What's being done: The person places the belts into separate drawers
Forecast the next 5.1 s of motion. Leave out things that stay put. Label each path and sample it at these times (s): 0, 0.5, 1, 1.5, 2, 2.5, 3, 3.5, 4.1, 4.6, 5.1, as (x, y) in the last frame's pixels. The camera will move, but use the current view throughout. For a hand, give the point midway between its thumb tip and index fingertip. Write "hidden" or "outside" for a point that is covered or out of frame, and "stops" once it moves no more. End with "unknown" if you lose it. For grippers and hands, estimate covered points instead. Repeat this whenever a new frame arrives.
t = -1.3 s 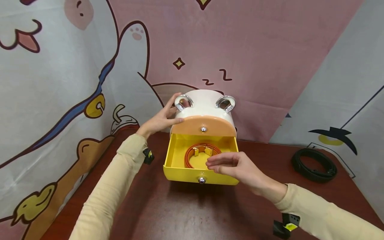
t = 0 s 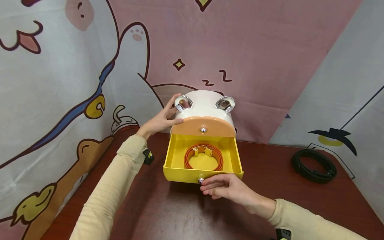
yellow drawer: (203, 166) (203, 166) (203, 166) (203, 166) (203, 164) (203, 162) (203, 159) (204, 156) (202, 154) (204, 150) (203, 149)
right hand: (210, 189) (207, 193) (204, 188) (204, 180) (204, 177) (204, 174) (205, 170) (206, 166) (205, 163) (206, 157) (206, 154)

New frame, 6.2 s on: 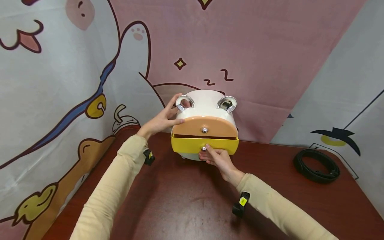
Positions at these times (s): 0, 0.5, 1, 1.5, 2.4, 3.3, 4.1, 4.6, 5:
pale green drawer: (193, 157) (193, 157) (193, 157) (193, 157) (193, 157) (193, 157) (202, 155) stops
right hand: (207, 148) (207, 146) (207, 145) (207, 145) (206, 145) (209, 158) (205, 158) stops

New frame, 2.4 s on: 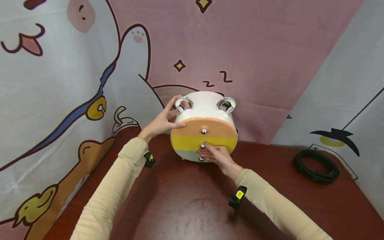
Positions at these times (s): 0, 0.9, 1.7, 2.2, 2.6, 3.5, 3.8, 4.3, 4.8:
pale green drawer: (196, 156) (196, 156) (202, 156) (202, 156) (202, 156) (202, 159) (202, 160) (202, 163) (202, 165)
right hand: (206, 146) (208, 159) (205, 159) (203, 159) (202, 160) (202, 167) (203, 170) (203, 175) (202, 178)

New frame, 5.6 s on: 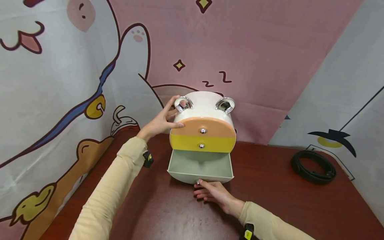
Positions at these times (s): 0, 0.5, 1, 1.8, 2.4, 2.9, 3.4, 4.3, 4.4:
right hand: (201, 184) (201, 188) (201, 192) (202, 195) (212, 205) (225, 204) (241, 195) (273, 172) (275, 172)

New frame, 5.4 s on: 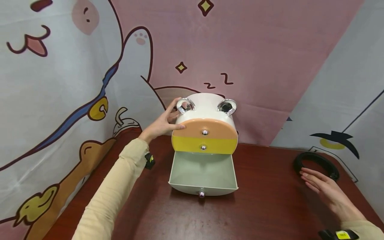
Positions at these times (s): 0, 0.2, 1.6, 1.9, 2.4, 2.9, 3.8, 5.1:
coiled black belt: (316, 167) (316, 167) (317, 169) (316, 168) (308, 173) (304, 177) (293, 179) (274, 176)
right hand: (310, 172) (318, 172) (339, 165) (337, 165) (325, 167) (316, 167) (303, 167) (285, 163)

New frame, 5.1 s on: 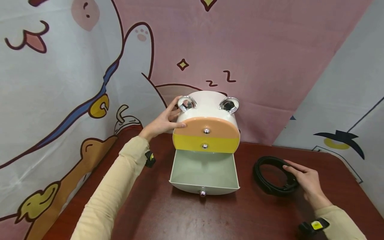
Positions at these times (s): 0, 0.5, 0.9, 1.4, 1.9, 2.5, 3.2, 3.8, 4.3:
coiled black belt: (277, 176) (268, 175) (259, 174) (249, 173) (239, 172) (224, 172) (210, 170) (206, 169) (206, 170)
right hand: (288, 163) (280, 160) (270, 158) (261, 158) (253, 158) (238, 158) (227, 160) stops

